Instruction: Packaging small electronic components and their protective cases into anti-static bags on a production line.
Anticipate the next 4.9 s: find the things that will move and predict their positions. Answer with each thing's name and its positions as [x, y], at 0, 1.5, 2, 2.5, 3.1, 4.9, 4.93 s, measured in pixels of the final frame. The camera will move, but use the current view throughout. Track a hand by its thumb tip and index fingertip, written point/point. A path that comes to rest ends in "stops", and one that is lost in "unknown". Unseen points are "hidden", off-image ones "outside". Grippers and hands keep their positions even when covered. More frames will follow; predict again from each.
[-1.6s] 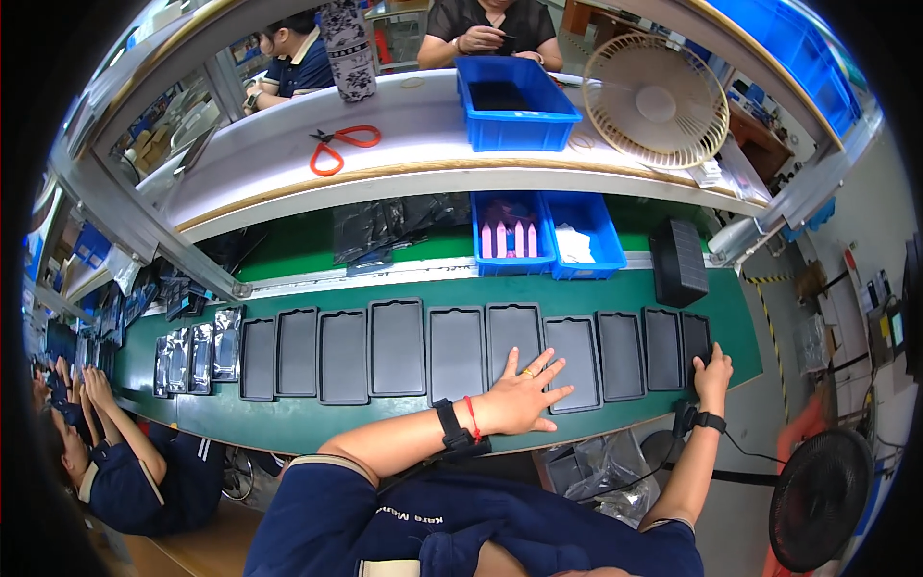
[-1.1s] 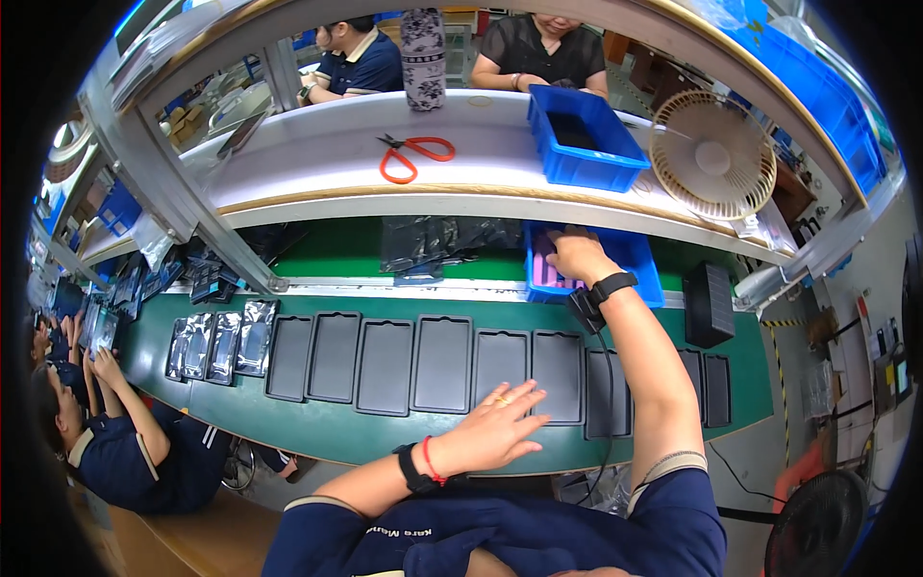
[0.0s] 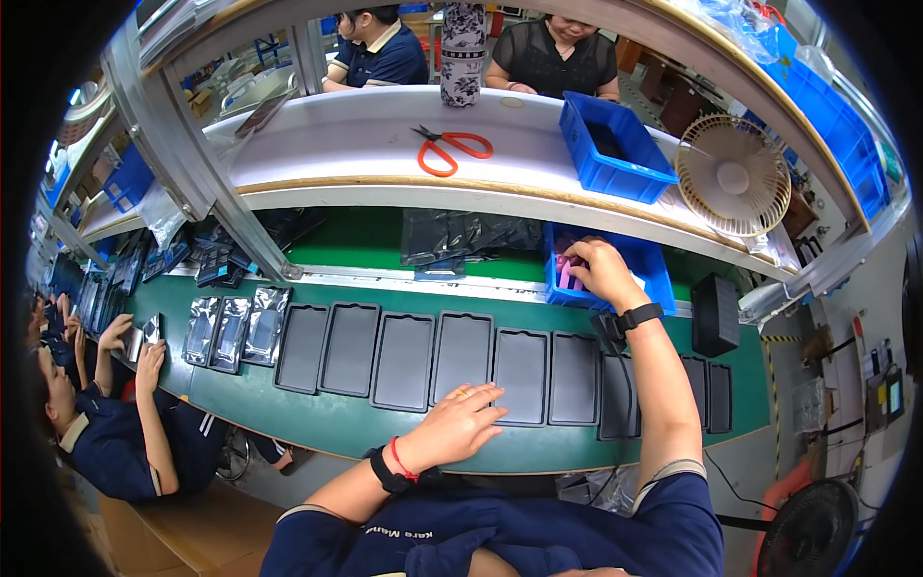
bunch of pink tool packets: [570, 270] [319, 376] [311, 378] [353, 363] [430, 357] [605, 367] [606, 368]
pink tool packet: hidden hidden hidden [419, 369] hidden [392, 369] [392, 369]
pink tool packet: hidden hidden hidden hidden [469, 375] [444, 365] [444, 365]
left hand: [498, 432]/[502, 413] [318, 384]/[326, 365] [321, 385]/[318, 367] [360, 370]/[358, 354] [441, 364]/[433, 343] [611, 380]/[613, 364] [613, 380]/[613, 363]
right hand: [572, 271]/[569, 257] [320, 372]/[327, 358] [360, 346]/[360, 313] [423, 355]/[422, 322] [479, 355]/[489, 331] [669, 389]/[676, 385] [670, 390]/[681, 384]

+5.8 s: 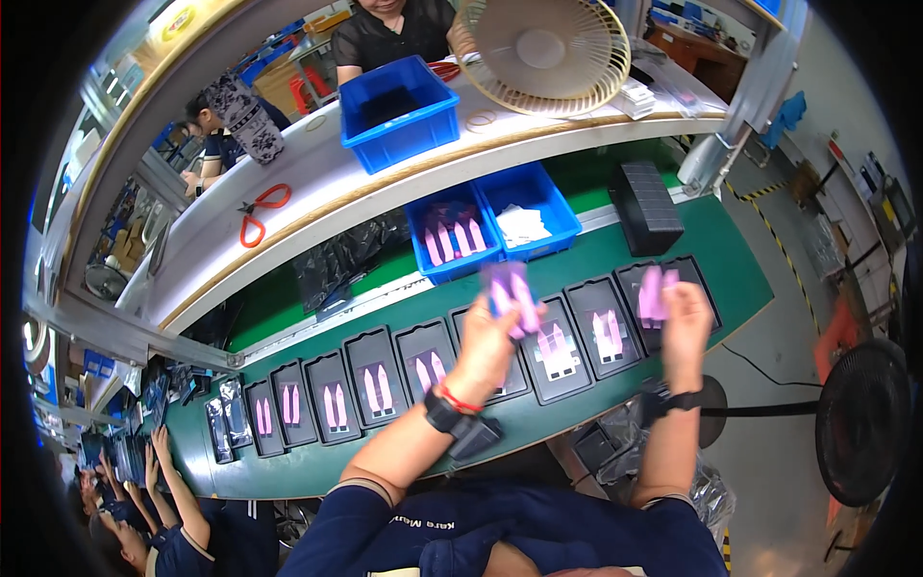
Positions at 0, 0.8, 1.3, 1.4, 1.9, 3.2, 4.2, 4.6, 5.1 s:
bunch of pink tool packets: [511, 296] [469, 233] [461, 238] stops
pink tool packet: [658, 293] [686, 311] stops
stack of white packets: [521, 224] [519, 221] [530, 210] [542, 196] [372, 356] [265, 441] [282, 425] [303, 410] [333, 391]
left hand: [517, 302]/[513, 281] [470, 248]/[448, 209] [436, 319]/[430, 297] [437, 323]/[433, 305] [395, 354]/[406, 325] [278, 436]/[282, 419] [307, 417]/[299, 401] [328, 403]/[322, 387] [368, 387]/[368, 369]
right hand: [669, 293]/[670, 292] [520, 223]/[538, 211] [534, 218]/[545, 191] [540, 203]/[551, 180] [417, 333]/[420, 320] [290, 411]/[298, 412] [334, 391]/[336, 384] [346, 386]/[343, 374] [377, 378]/[382, 375]

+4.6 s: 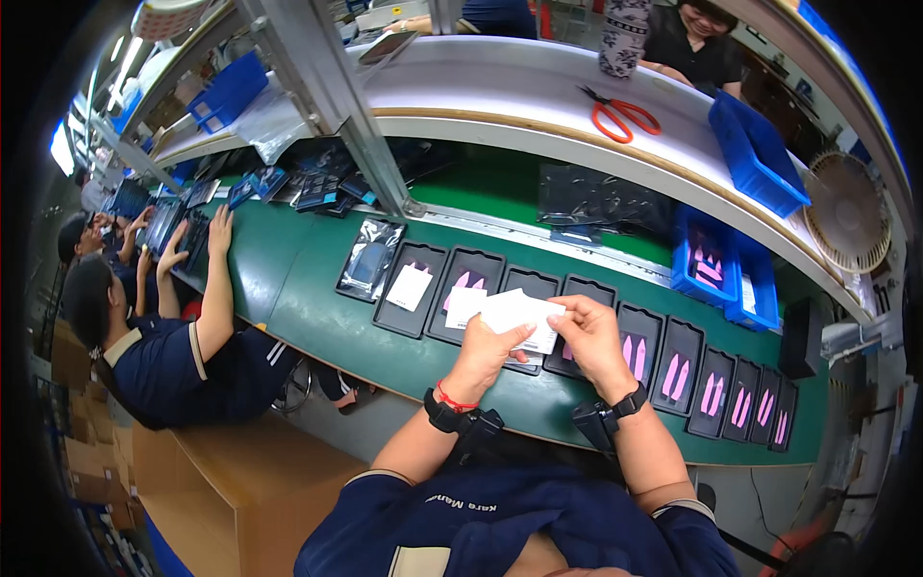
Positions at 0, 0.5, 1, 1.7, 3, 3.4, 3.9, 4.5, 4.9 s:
stack of white packets: [516, 316] [563, 320] [593, 330] [653, 353] [667, 354] [681, 358] [687, 363] [694, 374] [682, 243]
white packet: hidden hidden [633, 364] hidden hidden hidden [514, 324] stops
white packet: hidden hidden hidden hidden hidden [747, 399] [676, 370] stops
white packet: hidden hidden hidden hidden hidden hidden [766, 402] [710, 384] [710, 384]
white packet: hidden hidden hidden hidden hidden hidden hidden [707, 391] [773, 426]
left hand: [525, 322]/[520, 301] [579, 333]/[580, 315] [607, 343]/[606, 324] [659, 368]/[661, 352] [672, 363]/[671, 349] [684, 367]/[683, 353] [694, 375]/[696, 366] [702, 374]/[701, 367] [688, 248]/[677, 214]
right hand: [554, 317]/[553, 304] [587, 330]/[591, 330] [636, 345]/[649, 339] [667, 361]/[671, 374] [723, 373]/[726, 400] [750, 377]/[755, 395] [771, 403]/[775, 403] [731, 391]/[724, 395] [779, 425]/[784, 424]

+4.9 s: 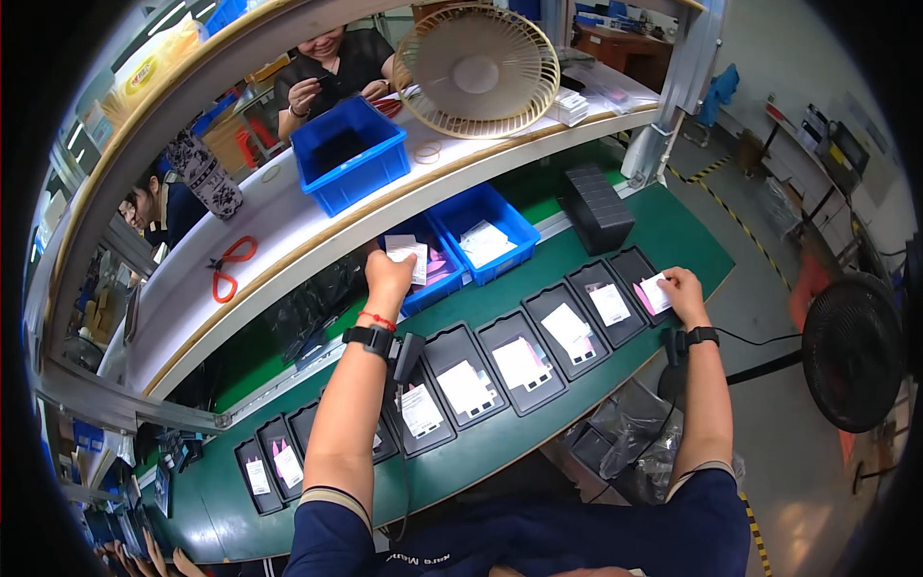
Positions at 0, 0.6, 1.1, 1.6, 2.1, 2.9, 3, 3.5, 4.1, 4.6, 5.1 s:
black plastic tray: [642, 284] [615, 303] [562, 328] stops
white packet: [656, 293] [584, 332] stops
component in anti-static bag: hidden hidden hidden [308, 324] [221, 437] [215, 491] [218, 493] [210, 489] [202, 501] stops
component in anti-static bag: hidden hidden hidden hidden [302, 329] [226, 458] [236, 466] [221, 480] stops
component in anti-static bag: hidden hidden hidden hidden hidden hidden hidden hidden [340, 298] [343, 328] [352, 343]
left hand: [412, 258]/[383, 240] [375, 374]/[366, 352] [309, 350]/[298, 307] [312, 333]/[308, 314] [246, 454]/[240, 438] [261, 515]/[229, 494] [266, 517]/[231, 494] [261, 516]/[215, 484] [329, 361]/[319, 314] [328, 360]/[336, 322] [334, 351]/[329, 323]
right hand: [662, 284]/[668, 277] [631, 305]/[637, 290] [575, 316]/[579, 289] [408, 371]/[405, 352] [338, 331]/[301, 319] [248, 486]/[242, 472] [256, 500]/[248, 475] [267, 460]/[235, 437] [325, 282]/[320, 272] [356, 330]/[358, 321] [363, 346]/[365, 333]

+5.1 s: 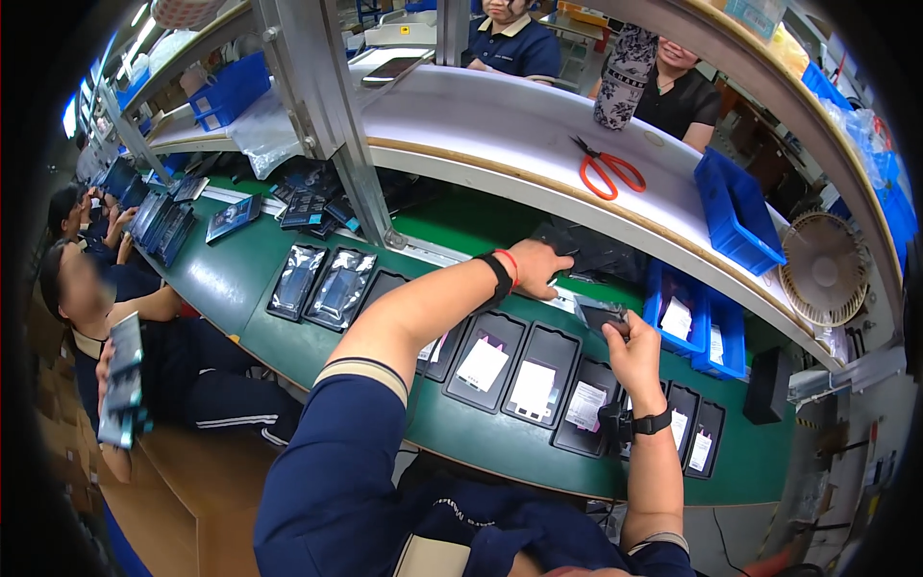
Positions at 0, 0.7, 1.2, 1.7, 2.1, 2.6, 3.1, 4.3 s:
component in anti-static bag: [562, 252] [515, 226] [360, 299] [379, 303] [384, 316] stops
component in anti-static bag: [603, 317] [614, 337] [444, 329] [441, 326] [457, 329] [480, 326] stops
component in anti-static bag: hidden hidden hidden hidden hidden [554, 241] [555, 236] [538, 355]
component in anti-static bag: hidden hidden hidden hidden hidden [574, 252] [558, 254] [612, 353]
left hand: [547, 295]/[561, 271] [523, 231]/[520, 228] [359, 331]/[361, 319] [379, 347]/[385, 321] [422, 383]/[430, 332] [504, 279]/[530, 244] [481, 273]/[504, 257] [540, 276]/[561, 244]
right hand: [607, 328]/[614, 320] [598, 337]/[603, 335] [426, 347]/[427, 328] [409, 363]/[420, 335] [441, 363]/[434, 341] [564, 275]/[558, 238] [545, 276]/[538, 235] [576, 287]/[571, 269]

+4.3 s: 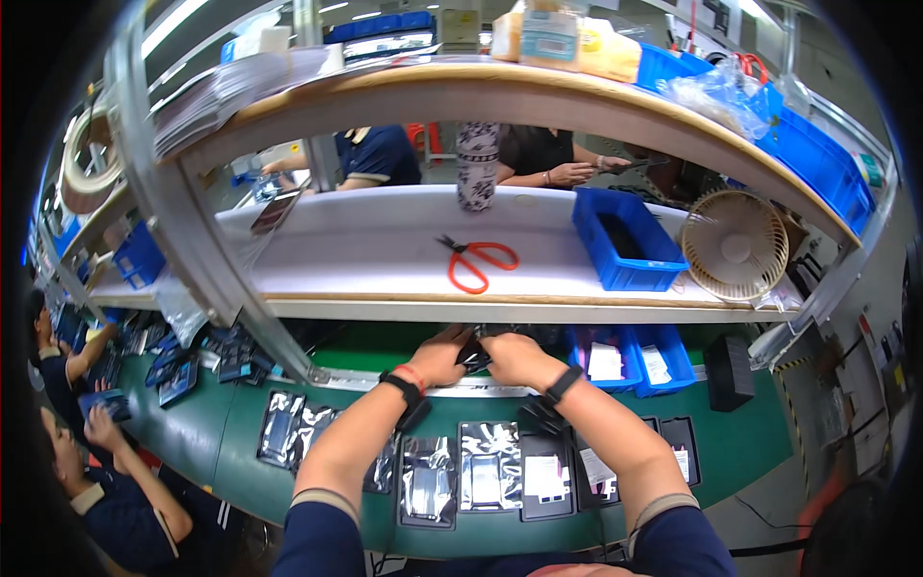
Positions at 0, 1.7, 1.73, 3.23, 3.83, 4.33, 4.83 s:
component in anti-static bag: [280, 428] [280, 428] [280, 428] [280, 428] [280, 428] [224, 434] hidden
component in anti-static bag: [313, 437] [313, 437] [313, 437] [313, 437] [313, 437] [255, 454] hidden
component in anti-static bag: [378, 462] [378, 462] [378, 462] [378, 462] [400, 483] [286, 466] hidden
component in anti-static bag: [428, 480] [428, 480] [428, 480] [428, 480] [428, 480] [332, 473] [277, 451]
component in anti-static bag: [489, 466] [489, 466] [489, 466] [489, 466] [489, 466] [385, 483] [321, 452]
component in anti-static bag: [470, 351] [515, 466] [515, 468] [587, 461] [587, 461] [458, 465] [371, 454]
component in anti-static bag: hidden [470, 340] [470, 340] [638, 456] [638, 456] [519, 465] hidden
component in anti-static bag: hidden hidden hidden [691, 429] [678, 447] [562, 468] [438, 462]
left hand: [461, 367]/[471, 329] [528, 523]/[525, 467] [528, 524]/[525, 467] [569, 510]/[583, 473] [450, 487]/[404, 442] [349, 484]/[319, 443] [222, 438]/[208, 406]
right hand: [494, 368]/[484, 352] [472, 367]/[453, 339] [470, 367]/[454, 341] [680, 446]/[682, 442] [677, 456]/[692, 448] [582, 465]/[603, 446] [640, 395]/[661, 370]

